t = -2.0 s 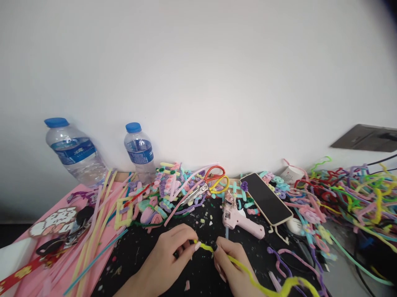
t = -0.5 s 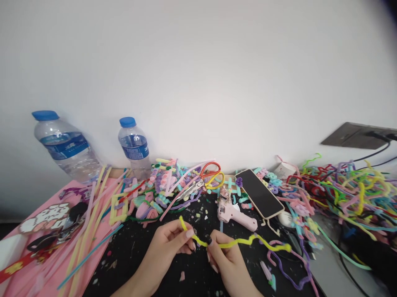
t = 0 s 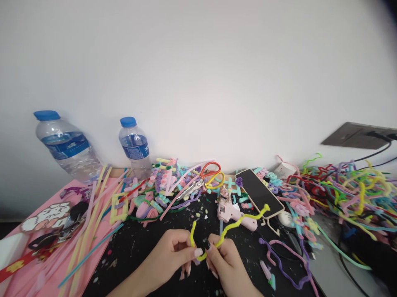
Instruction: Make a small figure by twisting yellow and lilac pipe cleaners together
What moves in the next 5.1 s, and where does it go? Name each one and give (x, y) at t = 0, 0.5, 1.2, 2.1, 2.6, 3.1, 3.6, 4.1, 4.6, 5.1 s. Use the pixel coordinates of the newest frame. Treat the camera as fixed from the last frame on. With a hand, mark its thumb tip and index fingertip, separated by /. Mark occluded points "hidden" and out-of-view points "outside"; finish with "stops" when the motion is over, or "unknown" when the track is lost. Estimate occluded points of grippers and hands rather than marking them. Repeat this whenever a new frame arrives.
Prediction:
yellow pipe cleaner: (223, 233) (214, 236) (223, 232) (225, 233) (210, 242) (166, 265) (166, 262) (167, 264) (169, 259) (170, 258)
scissors with red and yellow handles: (203, 181) (203, 181) (203, 181) (203, 181) (203, 181) (203, 181) (204, 179) (234, 211) (207, 242) (208, 244)
left hand: (204, 249)/(196, 260) outside (202, 259)/(203, 239) (191, 240)/(187, 257) (194, 238)/(196, 249) (180, 211)/(183, 219) (179, 210)/(186, 222) (184, 214)/(186, 225) (182, 215)/(183, 230) (185, 218)/(183, 233)
right hand: (205, 241)/(210, 264) (200, 260)/(204, 285) (214, 231)/(216, 249) (210, 231)/(212, 256) (205, 249)/(201, 278) (224, 195)/(218, 193) (220, 175)/(212, 173) (236, 218)/(242, 219) (215, 255)/(214, 248) (213, 260)/(217, 254)

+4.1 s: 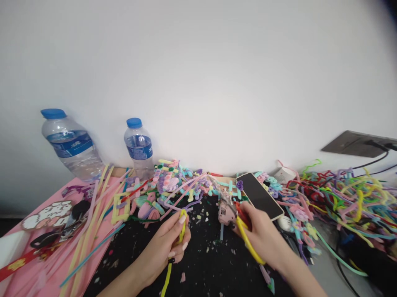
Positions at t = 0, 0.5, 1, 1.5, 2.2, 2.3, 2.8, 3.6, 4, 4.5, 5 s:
scissors with red and yellow handles: (236, 214) (209, 244) (209, 247) (211, 247) (209, 245) (209, 245) (209, 247) stops
left hand: (186, 216)/(188, 228) (185, 217)/(185, 232) (188, 220)/(185, 235) (187, 218)/(186, 235) (188, 222)/(187, 238) (188, 222)/(186, 239) (189, 223)/(187, 239) (188, 222)/(186, 239) (189, 222)/(186, 239) (189, 222)/(187, 237) (189, 220)/(186, 236)
right hand: (237, 221)/(244, 222) (216, 257)/(215, 251) (214, 262)/(218, 257) (210, 260)/(222, 259) (211, 265)/(213, 254) (211, 265)/(214, 256) (210, 264)/(216, 259) (210, 270)/(212, 254) (210, 267)/(213, 257) (210, 266)/(215, 261) (212, 266)/(217, 263)

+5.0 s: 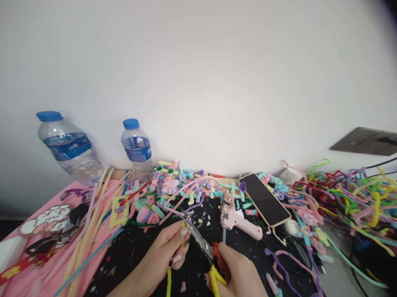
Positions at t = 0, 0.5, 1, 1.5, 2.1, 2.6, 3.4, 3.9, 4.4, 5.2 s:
yellow pipe cleaner: (169, 271) (164, 268) (168, 278) (171, 274) (190, 241) (201, 254) (222, 281) (235, 274) (242, 268) (245, 263)
scissors with red and yellow handles: (211, 257) (227, 238) (224, 182) (212, 178) stops
left hand: (189, 225)/(186, 243) (187, 225)/(182, 241) (186, 224)/(198, 237) (189, 231)/(195, 235) (201, 249)/(197, 249) (197, 255)/(200, 252) (197, 251)/(197, 244) (198, 249)/(193, 247) (202, 255)/(200, 251) (200, 251)/(200, 235)
right hand: (214, 275)/(220, 272) (227, 256)/(237, 257) (231, 187)/(226, 178) (222, 180)/(213, 176) (198, 252)/(200, 268) (208, 251)/(212, 274) (211, 253)/(206, 283) (218, 276)/(212, 261) (210, 247)/(215, 263) (218, 238)/(222, 256)

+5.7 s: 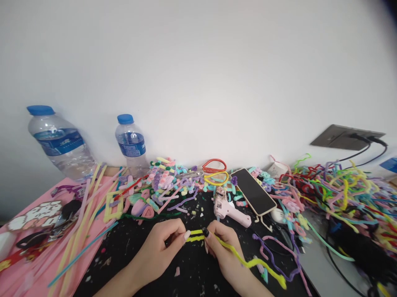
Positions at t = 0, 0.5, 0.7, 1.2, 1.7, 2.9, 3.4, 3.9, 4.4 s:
left hand: (188, 231)/(176, 246) (191, 238)/(190, 236) (189, 238)/(189, 234) (187, 234)/(188, 239) (188, 234)/(192, 234) (189, 232)/(195, 231) (185, 231)/(191, 230) (183, 230)/(188, 227) (183, 230)/(188, 228)
right hand: (206, 231)/(211, 250) (211, 225)/(217, 244) (208, 227)/(213, 247) (208, 227)/(212, 246) (210, 229)/(211, 246) (209, 227)/(209, 230) (207, 230)/(206, 232) (206, 227)/(204, 229) (205, 229)/(203, 230)

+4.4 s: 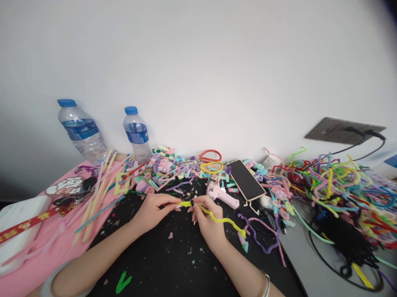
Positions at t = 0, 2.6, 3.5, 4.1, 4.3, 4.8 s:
yellow pipe cleaner: (212, 215) (205, 205) (194, 239) (205, 219) (207, 215) (186, 217)
left hand: (177, 204)/(181, 203) (181, 198)/(181, 197) (186, 206)/(189, 209) (183, 202)/(178, 207) (185, 203)/(178, 211) (187, 207)/(180, 216)
right hand: (194, 203)/(193, 204) (231, 228)/(223, 211) (183, 220)/(189, 221) (196, 206)/(192, 205) (202, 205)/(196, 207) (185, 223)/(189, 216)

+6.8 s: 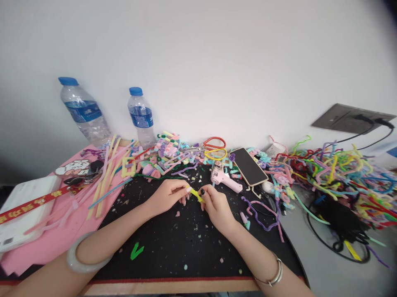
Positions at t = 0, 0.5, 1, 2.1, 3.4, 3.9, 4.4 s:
yellow pipe cleaner: (197, 196) (193, 192) (195, 194) (197, 204) (206, 201) (211, 196) (211, 192)
pale pink glue gun: (223, 177) (223, 177) (223, 177) (223, 177) (223, 177) (222, 177) (229, 171)
left hand: (190, 189)/(189, 198) (189, 189)/(189, 199) (190, 192)/(190, 199) (193, 196)/(189, 207) (190, 192)/(192, 200) (184, 185)/(188, 191) (183, 179)/(185, 187)
right hand: (204, 193)/(199, 196) (202, 196)/(197, 196) (201, 194)/(196, 192) (200, 200)/(201, 207) (210, 189)/(207, 193) (228, 182)/(229, 168) (228, 179)/(227, 179)

